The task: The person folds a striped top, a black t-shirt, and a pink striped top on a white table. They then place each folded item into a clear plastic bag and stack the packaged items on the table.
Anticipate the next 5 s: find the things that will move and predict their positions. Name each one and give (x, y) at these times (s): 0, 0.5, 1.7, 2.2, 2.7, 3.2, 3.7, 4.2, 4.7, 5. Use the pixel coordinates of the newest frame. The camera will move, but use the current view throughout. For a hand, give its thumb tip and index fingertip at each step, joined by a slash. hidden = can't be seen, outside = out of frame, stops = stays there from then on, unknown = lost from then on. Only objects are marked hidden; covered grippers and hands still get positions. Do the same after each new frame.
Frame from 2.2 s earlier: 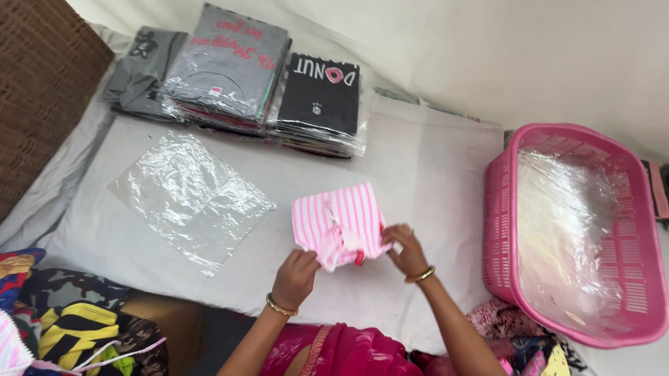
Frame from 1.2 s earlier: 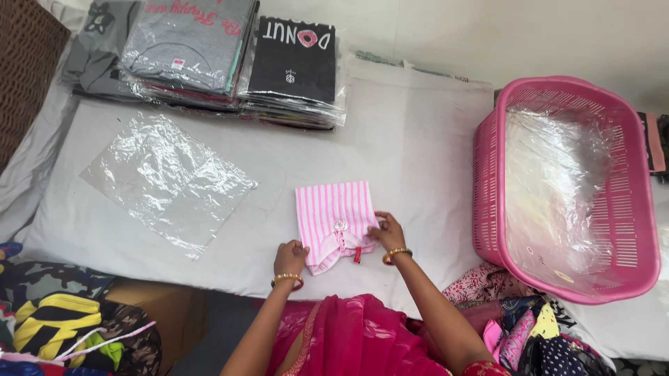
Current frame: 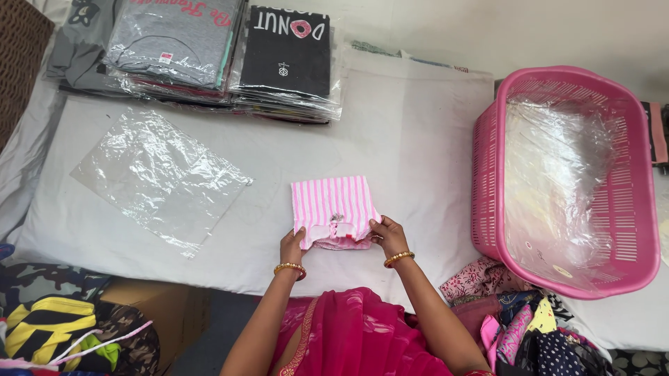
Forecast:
left hand: (305, 229)/(309, 228) (313, 237)/(304, 232) (309, 195)/(306, 196) (314, 238)/(308, 225) (338, 264)/(341, 243) (339, 265)/(339, 242) (341, 259)/(340, 231) (295, 235)/(297, 227) (304, 223)/(293, 202) (300, 235)/(296, 217)
right hand: (368, 225)/(368, 226) (366, 235)/(374, 229) (359, 187)/(360, 186) (357, 227)/(372, 206) (362, 235)/(361, 209) (358, 212)/(362, 210) (354, 213)/(363, 195) (363, 226)/(372, 208) (364, 224)/(369, 214) (363, 230)/(370, 221)

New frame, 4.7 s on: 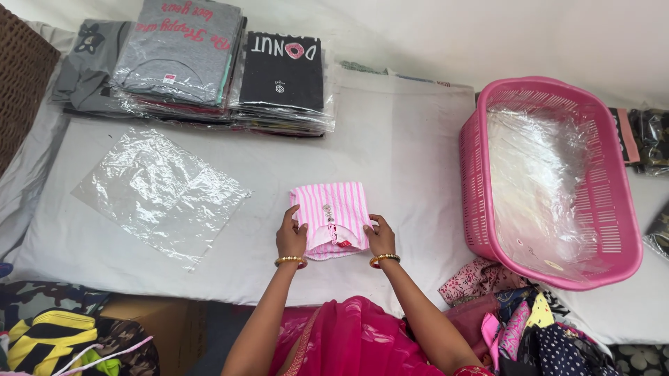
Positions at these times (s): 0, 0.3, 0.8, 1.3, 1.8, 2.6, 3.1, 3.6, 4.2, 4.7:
pink striped top: (329, 218) (331, 220) (333, 218) (334, 220) (332, 219) (331, 216) (332, 216) (336, 221) (335, 223) (345, 211)
left hand: (307, 229)/(296, 209) (303, 242)/(299, 225) (332, 234)/(328, 209) (331, 224)/(334, 205) (335, 222)/(335, 199) (339, 242)/(337, 225) (338, 239)/(334, 221) (319, 235)/(312, 220) (316, 236)/(306, 228) (352, 245)/(342, 208)
right hand: (365, 227)/(369, 218) (364, 234)/(370, 225) (358, 206)/(372, 191) (351, 209)/(354, 191) (340, 210)/(341, 191) (341, 209)/(342, 189) (355, 226)/(359, 206) (364, 234)/(375, 213) (357, 227)/(360, 218) (348, 232)/(349, 216)

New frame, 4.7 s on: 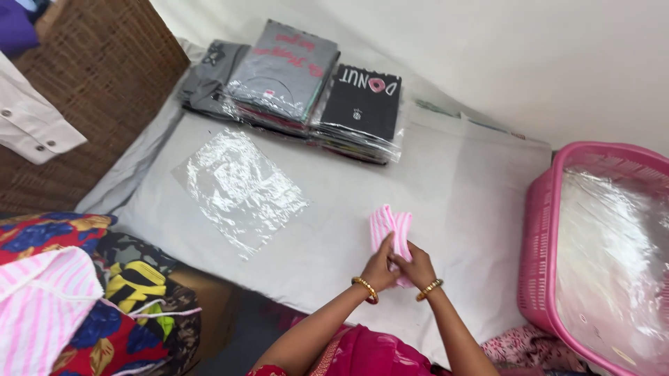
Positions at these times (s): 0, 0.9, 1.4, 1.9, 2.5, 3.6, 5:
pink striped top: (391, 236) (366, 257) (350, 252) (388, 252) (444, 264) (434, 277) (424, 269)
clear plastic bag: (240, 189) (224, 185) (217, 184) (296, 207) (370, 207) (378, 237) (383, 230)
left hand: (393, 270)/(389, 232) (246, 225)/(248, 218) (269, 227)/(258, 215) (335, 244)/(332, 244) (385, 218)/(403, 202) (359, 296)/(373, 277) (377, 296)/(380, 291)
right hand: (391, 257)/(394, 242) (377, 270)/(379, 251) (362, 268)/(363, 249) (394, 273)/(399, 254) (445, 286)/(457, 269) (438, 300)/(448, 284) (429, 298)/(438, 279)

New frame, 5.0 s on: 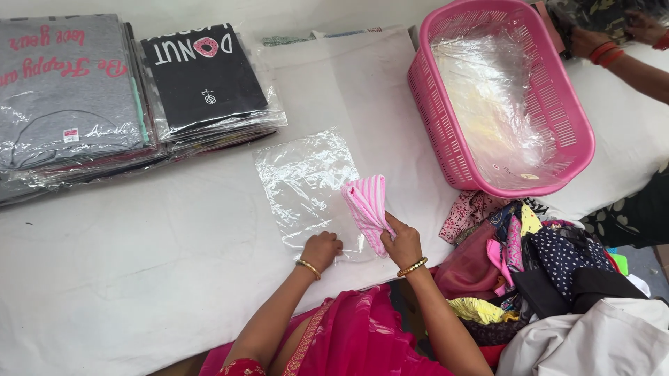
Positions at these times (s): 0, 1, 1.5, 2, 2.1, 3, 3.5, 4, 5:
pink striped top: (368, 209) (353, 251) (361, 234) (349, 207) (348, 204) (337, 223) (335, 224) (333, 227) (329, 233)
clear plastic bag: (311, 196) (314, 177) (336, 189) (346, 190) (343, 188) (329, 203) (327, 202) (322, 207) (315, 211)
left hand: (339, 252)/(339, 247) (323, 237)/(343, 213) (342, 247)/(361, 226) (359, 270)/(389, 248) (359, 268)/(390, 248) (300, 268)/(314, 261) (296, 267)/(307, 258) (294, 271)/(302, 260) (292, 267)/(296, 258)
right hand: (386, 231)/(384, 210) (373, 271)/(364, 250) (377, 253)/(377, 230) (358, 231)/(364, 206) (355, 224)/(362, 200) (331, 269)/(327, 242) (314, 256)/(307, 230) (325, 284)/(314, 260) (323, 262)/(310, 253)

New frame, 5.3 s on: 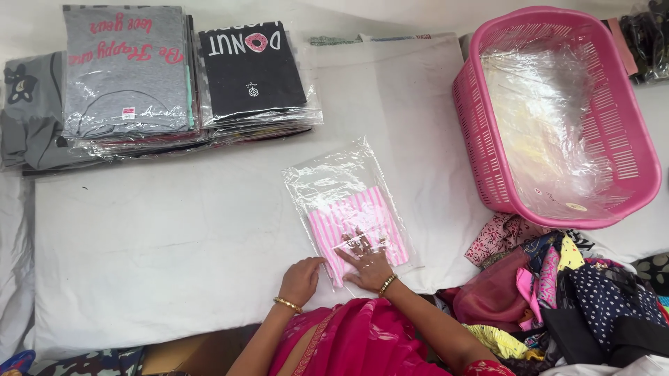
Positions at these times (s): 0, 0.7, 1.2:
pink striped top: (358, 234) (337, 195) (320, 166)
clear plastic bag: (348, 213) (338, 192) (331, 186)
left hand: (317, 268)/(322, 260) (354, 296)/(360, 277) (357, 295)/(365, 281)
right hand: (344, 277)/(337, 247) (324, 236)/(317, 210) (310, 207)/(302, 184)

